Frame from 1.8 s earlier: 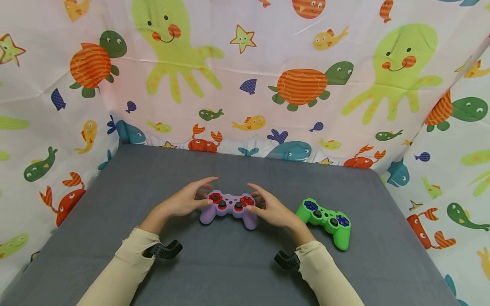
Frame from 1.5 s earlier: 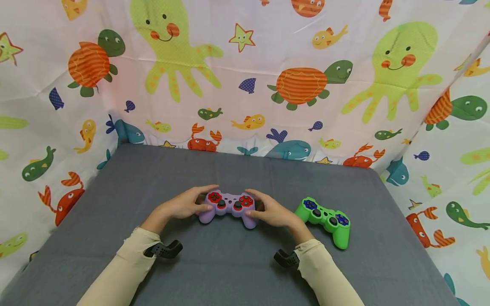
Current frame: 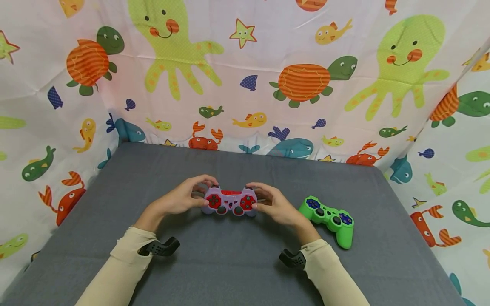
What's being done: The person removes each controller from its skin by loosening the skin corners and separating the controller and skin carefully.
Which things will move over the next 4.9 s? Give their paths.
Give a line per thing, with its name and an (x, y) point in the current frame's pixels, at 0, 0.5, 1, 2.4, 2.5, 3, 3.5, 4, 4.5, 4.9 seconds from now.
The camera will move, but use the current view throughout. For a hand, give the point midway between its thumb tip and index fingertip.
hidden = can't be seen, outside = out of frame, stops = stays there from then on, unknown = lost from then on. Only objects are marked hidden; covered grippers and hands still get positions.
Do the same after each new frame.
red game controller: (230, 200) (230, 203) (230, 206) (230, 211) (230, 210) (229, 212) (230, 208) (230, 205) stops
purple silicone controller skin: (230, 202) (230, 207) (230, 210) (229, 217) (229, 216) (229, 218) (230, 213) (230, 210) stops
left hand: (217, 192) (218, 189) (222, 194) (221, 202) (221, 202) (219, 201) (214, 202) stops
right hand: (251, 194) (251, 197) (250, 199) (249, 211) (248, 211) (249, 212) (249, 205) stops

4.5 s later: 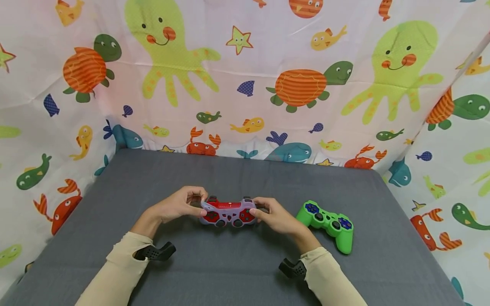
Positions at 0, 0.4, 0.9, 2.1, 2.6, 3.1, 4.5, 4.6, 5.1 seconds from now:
purple silicone controller skin: (228, 215) (228, 212) (229, 212) (229, 211) (229, 212) (228, 215) (228, 223) stops
left hand: (207, 208) (208, 206) (209, 206) (212, 200) (214, 197) (216, 199) (216, 205) stops
right hand: (249, 209) (249, 207) (250, 206) (249, 206) (249, 205) (247, 197) (243, 210) (243, 212) (246, 219)

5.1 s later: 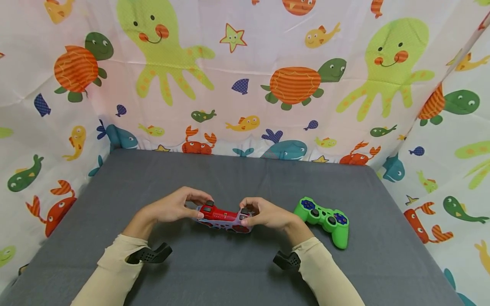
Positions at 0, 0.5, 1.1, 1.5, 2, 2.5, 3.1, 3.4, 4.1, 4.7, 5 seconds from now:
red game controller: (224, 218) (223, 218) (223, 217) (225, 213) (224, 208) (225, 206) (225, 207) (225, 206) (226, 204) stops
purple silicone controller skin: (223, 224) (223, 225) (222, 224) (225, 219) (224, 213) (224, 211) (224, 212) (224, 211) (225, 209) stops
left hand: (212, 206) (212, 208) (212, 207) (212, 203) (209, 200) (209, 198) (209, 198) (209, 197) (210, 195) stops
right hand: (243, 217) (244, 218) (245, 216) (248, 211) (246, 207) (247, 203) (249, 204) (248, 203) (250, 202) (252, 206) (254, 206)

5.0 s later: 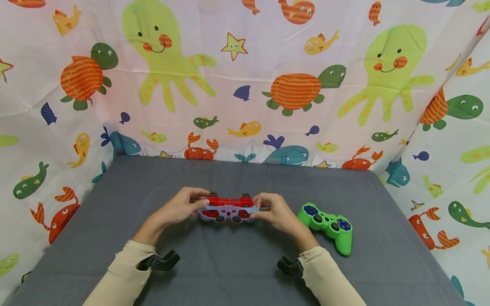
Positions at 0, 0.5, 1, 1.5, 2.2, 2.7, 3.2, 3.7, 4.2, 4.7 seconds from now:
left hand: (212, 197) (212, 196) (213, 194) (214, 197) (216, 203) (216, 207) (215, 207) (214, 210) stops
right hand: (256, 211) (257, 210) (255, 206) (254, 200) (253, 208) (254, 211) (252, 211) (254, 212) stops

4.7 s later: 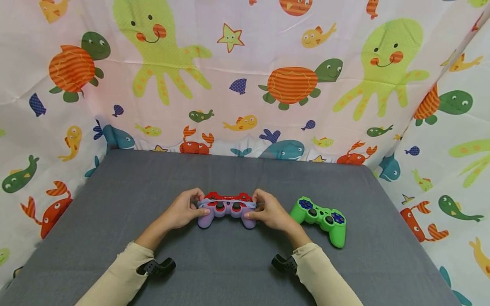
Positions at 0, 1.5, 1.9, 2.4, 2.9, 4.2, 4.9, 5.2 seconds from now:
left hand: (210, 206) (220, 204) (220, 205) (222, 205) (220, 205) (219, 211) stops
right hand: (251, 209) (249, 208) (248, 208) (247, 209) (246, 206) (241, 207) stops

